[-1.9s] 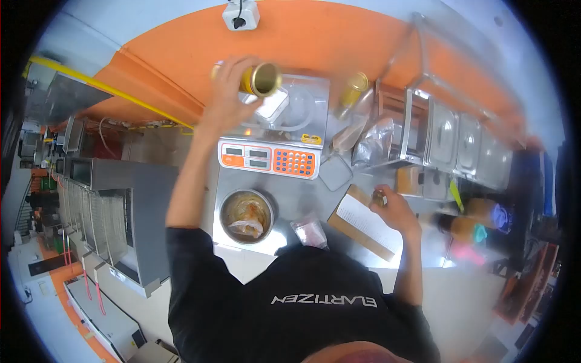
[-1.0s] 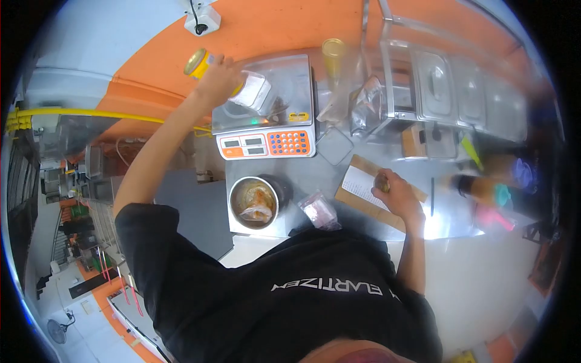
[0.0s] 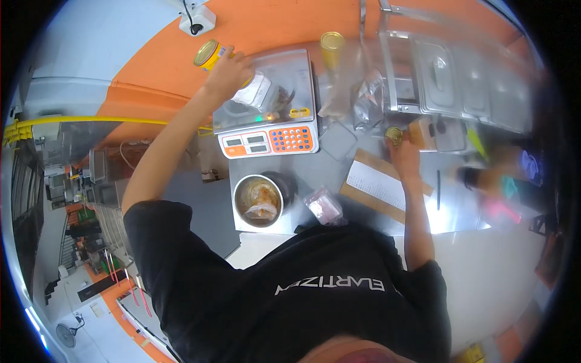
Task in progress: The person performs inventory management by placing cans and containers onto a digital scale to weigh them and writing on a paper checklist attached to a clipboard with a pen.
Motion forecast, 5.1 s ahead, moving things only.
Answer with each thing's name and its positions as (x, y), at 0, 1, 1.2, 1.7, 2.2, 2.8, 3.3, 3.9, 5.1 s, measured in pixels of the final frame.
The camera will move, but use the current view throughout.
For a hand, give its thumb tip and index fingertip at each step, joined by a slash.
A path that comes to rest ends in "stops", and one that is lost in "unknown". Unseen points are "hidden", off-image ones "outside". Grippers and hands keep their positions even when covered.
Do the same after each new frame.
yellow tin can: (223, 64) (197, 81) (196, 86) (194, 92) (186, 100) (227, 59) (225, 68) (207, 33) (254, 58)
left hand: (237, 75)/(245, 70) (186, 198)/(178, 190) (222, 246)/(219, 244) (298, 265)/(300, 260) (296, 260)/(297, 256) (301, 253)/(301, 249) (298, 253)/(299, 248) (300, 254)/(301, 251) (214, 229)/(202, 228)
right hand: (385, 139)/(399, 137) (211, 73)/(218, 49) (215, 72)/(223, 47) (219, 73)/(222, 50) (214, 80)/(219, 53) (263, 26)/(248, 34) (262, 26)/(243, 35) outside (300, 32)/(280, 33)

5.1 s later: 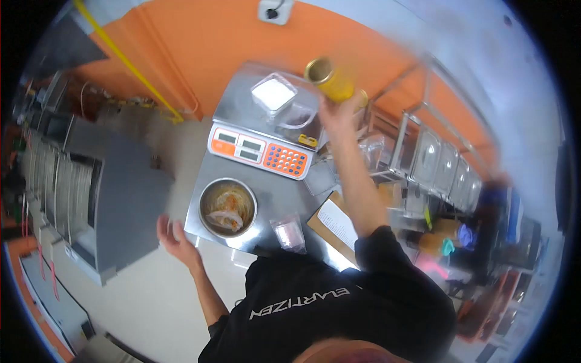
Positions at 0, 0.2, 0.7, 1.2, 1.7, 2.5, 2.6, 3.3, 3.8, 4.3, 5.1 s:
yellow tin can: (330, 80) (329, 128) (305, 168) (309, 193) (313, 208) (352, 65) (344, 75) (344, 83) (343, 88) stops
round gold can lid: (368, 186) (368, 186) (368, 186) (364, 199) (330, 204) hidden hidden hidden (347, 79) stops
left hand: (176, 223)/(161, 217) (311, 183)/(287, 135) (323, 185)/(311, 157) (315, 207)/(312, 172) (321, 224)/(323, 190) (229, 183)/(214, 166) (210, 189)/(195, 178) (177, 230)/(161, 233) (299, 289)/(292, 241) (251, 271)/(290, 255) (250, 286)/(261, 296)
right hand: (360, 81)/(341, 71) (352, 128)/(331, 114) (363, 199)/(369, 192) (353, 203)/(361, 190) (330, 225)/(324, 191) (349, 59)/(350, 44) (344, 67)/(344, 54) (315, 99)/(319, 82) (264, 227)/(262, 216) (269, 296)/(260, 278) (376, 260)/(373, 261)

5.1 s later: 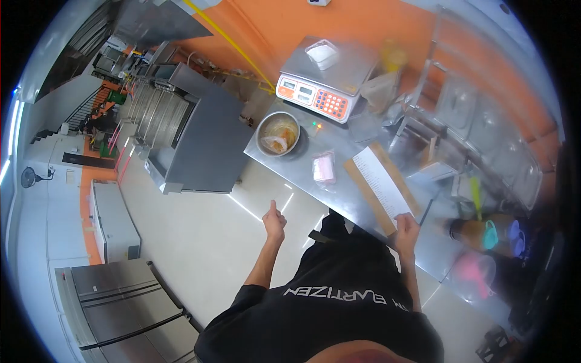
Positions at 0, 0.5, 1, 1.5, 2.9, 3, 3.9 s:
black pen: (426, 211) (426, 214) (423, 217) (422, 245) (428, 249) (431, 247) (421, 226)
left hand: (271, 200)/(277, 214) (271, 177)/(280, 178) (270, 161)/(259, 167) (269, 162)/(257, 170) (337, 223)/(342, 231) (341, 220)/(347, 224) (375, 193)/(362, 176)
right hand: (398, 215)/(397, 219) (419, 229)/(426, 226) (415, 232)/(422, 230) (406, 236)/(409, 233) (421, 237)/(424, 229) (425, 235)/(426, 227) (419, 215)/(424, 206)

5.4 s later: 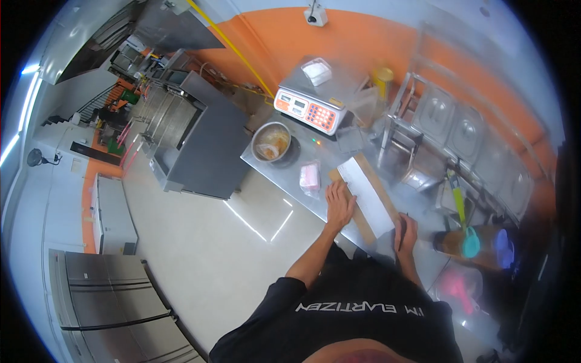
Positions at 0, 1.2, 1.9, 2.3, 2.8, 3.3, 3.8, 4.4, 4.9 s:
black pen: (401, 234) (391, 228) (387, 217) (386, 217) (391, 225) (392, 226) stops
right hand: (400, 224)/(404, 215) (377, 224)/(377, 219) (374, 213)/(373, 208) (372, 216)/(371, 210) (377, 223)/(378, 218) stops

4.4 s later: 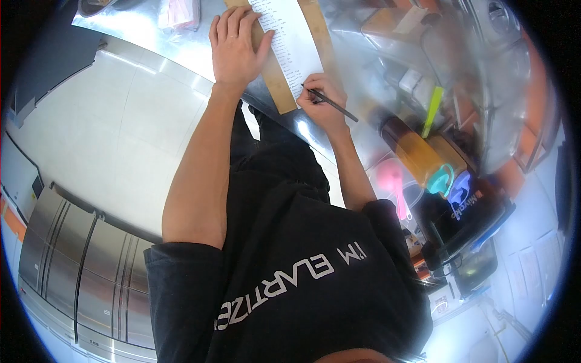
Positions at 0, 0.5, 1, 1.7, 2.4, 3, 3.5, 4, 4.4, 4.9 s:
clear tub of white powder: hidden hidden hidden hidden hidden outside (358, 5) outside stops
clear square plastic lid: hidden hidden hidden outside outside outside (354, 73) outside (357, 1) outside
black pen: (330, 103) (327, 104) (328, 106) (362, 117) (350, 103) (362, 108) stops
right hand: (303, 90)/(308, 87) (302, 89)/(309, 87) (303, 90)/(310, 88) (351, 88)/(351, 81) (361, 105)/(386, 92) outside (333, 107)/(380, 71) (359, 18)/outside (357, 15)/outside (357, 15)/outside

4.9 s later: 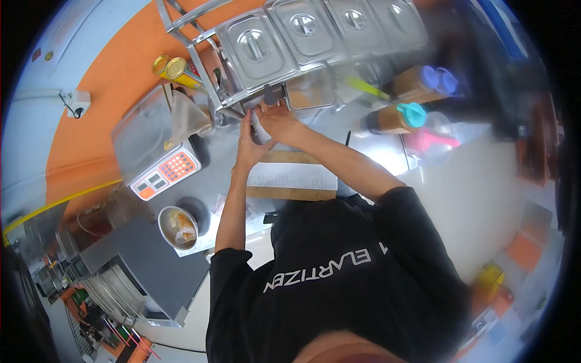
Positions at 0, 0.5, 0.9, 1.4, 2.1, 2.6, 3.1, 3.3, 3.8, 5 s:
clear tub of white powder: (262, 126) (269, 120) (269, 118) (269, 118) (269, 118) (269, 118) (268, 120) (272, 113) (263, 139) (132, 144)
clear square plastic lid: (265, 123) (269, 118) (269, 117) (269, 117) (269, 117) (269, 117) (267, 118) (271, 112) (264, 136) (126, 132)
utensil with lime green handle: (367, 88) (367, 88) (358, 84) (345, 78) (335, 81) (340, 82) (354, 98) (354, 98) (354, 98) hidden
white lidded plastic tub with stains: (345, 89) (345, 89) (343, 93) (341, 99) (341, 107) (334, 149) (230, 175) (222, 164) (218, 154) (183, 182)
left hand: (278, 141)/(249, 108) (280, 138)/(246, 109) (308, 158)/(289, 137) (354, 133)/(336, 114) (339, 111)/(339, 113) (321, 156)/(323, 156) (215, 188)/(225, 178) (203, 176)/(217, 170) (218, 170)/(206, 166) (141, 142)/(120, 158)
right hand: (276, 134)/(260, 109) (322, 153)/(316, 145) (334, 102)/(356, 67) (347, 115)/(353, 74) (346, 89)/(346, 82) (344, 93)/(348, 80) (271, 145)/(252, 116) (275, 139)/(247, 108) (267, 159)/(234, 123) (119, 166)/(112, 135)

